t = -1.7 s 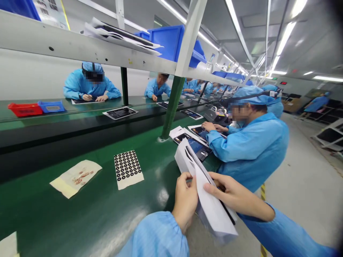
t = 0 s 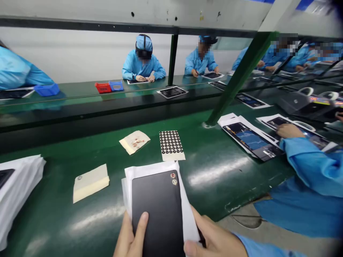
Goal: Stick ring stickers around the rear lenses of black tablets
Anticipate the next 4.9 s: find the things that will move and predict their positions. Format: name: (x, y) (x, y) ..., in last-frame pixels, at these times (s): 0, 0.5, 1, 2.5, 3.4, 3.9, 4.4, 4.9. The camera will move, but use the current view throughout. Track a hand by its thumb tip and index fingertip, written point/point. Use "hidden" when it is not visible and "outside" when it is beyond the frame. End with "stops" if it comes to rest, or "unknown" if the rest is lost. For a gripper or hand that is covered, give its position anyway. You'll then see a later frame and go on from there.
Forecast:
black tablet on white paper: (156, 218) (151, 221) (156, 200) stops
black tweezers: hidden hidden (171, 186) (169, 177) (179, 174) (183, 173) (189, 163) (189, 157)
left hand: (144, 212)/(139, 203) (131, 223)/(121, 208) (157, 179)/(163, 180) (160, 180)/(165, 177) (142, 142)/(142, 145) (143, 151)/(144, 155) (173, 161)/(173, 160) (172, 159)/(169, 163)
right hand: (188, 244)/(175, 207) (177, 176)/(179, 187) (171, 188)/(172, 185) (172, 180)/(170, 177) (183, 160)/(181, 160) (185, 165)/(185, 167) (188, 162)/(184, 163) (184, 159)/(186, 160)

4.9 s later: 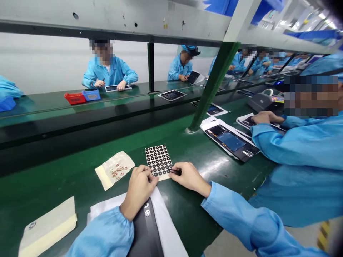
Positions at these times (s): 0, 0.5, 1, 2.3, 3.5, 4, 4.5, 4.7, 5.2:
black tweezers: (175, 171) (179, 174) (164, 194) (153, 246) (28, 231) (43, 231) (99, 195) (143, 190) (160, 194)
beige backing sheet with yellow strip: (49, 228) (49, 228) (49, 228) (49, 228) (59, 242) outside (61, 230) (60, 207) (54, 207)
left hand: (157, 176)/(154, 182) (154, 179)/(151, 177) (149, 175)/(149, 179) (127, 229)/(130, 210) (26, 239)/(32, 227) outside/(47, 244) (47, 220)/(58, 214) (42, 203)/(44, 198) (106, 214)/(110, 206)
right hand: (170, 173)/(172, 175) (174, 175)/(172, 173) (167, 181)/(167, 182) (150, 227)/(145, 219) (33, 234)/(36, 228) outside/(25, 245) (85, 210)/(88, 210) (126, 201)/(131, 198) (148, 202)/(151, 206)

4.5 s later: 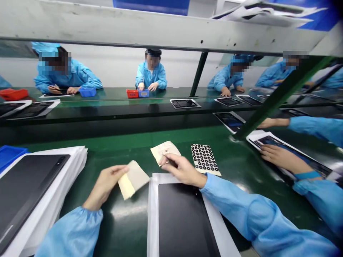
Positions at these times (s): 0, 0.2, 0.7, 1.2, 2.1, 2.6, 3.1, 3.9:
black tablet on white paper: (185, 223) (185, 223) (185, 223) (185, 223) (185, 223) (185, 223) (184, 217) (184, 220)
black tweezers: (170, 161) (203, 169) (211, 179) (196, 193) (199, 197) (210, 180) (216, 177) (211, 180)
beige backing sheet with yellow strip: (133, 179) (129, 165) (126, 164) stops
left hand: (131, 168)/(130, 169) (124, 158)/(122, 155) (168, 179)/(166, 175) (174, 177)/(174, 172) (174, 181)/(177, 179) (171, 182)/(173, 181) (173, 180)/(172, 186) (173, 180)/(170, 186)
right hand: (162, 168)/(162, 169) (190, 173)/(189, 174) (200, 182)/(202, 186) (202, 190)/(198, 189) (201, 192)/(195, 186) (202, 179)/(200, 178) (201, 178)/(199, 180) (195, 181)/(195, 188)

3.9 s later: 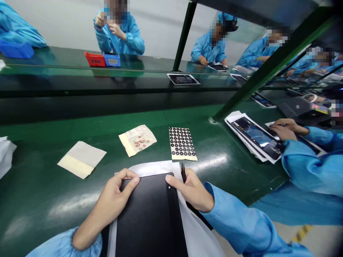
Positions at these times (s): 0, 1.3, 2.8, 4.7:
black tablet on white paper: (150, 220) (144, 209) hidden hidden
black tweezers: (183, 173) (192, 164) (183, 178) (181, 172)
left hand: (140, 176)/(137, 182) (124, 185)/(127, 174) outside unknown
right hand: (165, 177)/(165, 182) (174, 166)/(171, 173) (170, 182)/(169, 182) (172, 175)/(173, 175)

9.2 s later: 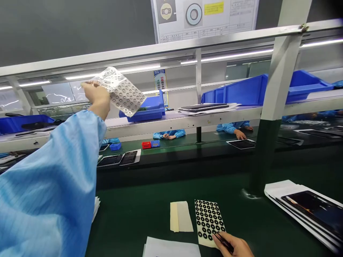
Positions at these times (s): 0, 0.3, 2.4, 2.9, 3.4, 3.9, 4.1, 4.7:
black tweezers: hidden (224, 243) (182, 220) outside outside outside outside outside
pale sheet of thin ring stickers: (119, 91) (80, 155) (129, 239) (146, 214) (149, 213) stops
left hand: (107, 81)/(104, 78) (110, 138)/(114, 137) outside (152, 220)/(153, 218) outside outside outside outside

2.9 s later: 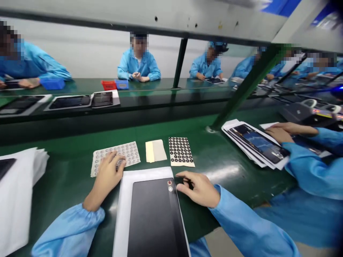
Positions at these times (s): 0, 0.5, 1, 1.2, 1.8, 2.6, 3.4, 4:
black tweezers: (186, 183) (177, 191) (176, 186) (176, 184) (176, 182) (189, 180) (192, 163) (189, 168)
left hand: (124, 161)/(124, 159) (163, 190)/(168, 186) (164, 189)/(168, 186) (169, 188)/(170, 187) (167, 182)/(171, 182) (165, 166)/(166, 169) (183, 162)/(180, 161) (178, 165)/(173, 156)
right hand: (177, 182)/(175, 178) (178, 192)/(178, 191) (177, 186)/(179, 187) (177, 184)/(178, 184) (177, 183)/(177, 181) (184, 172)/(185, 165) (185, 160)/(183, 163) (183, 164)/(181, 166)

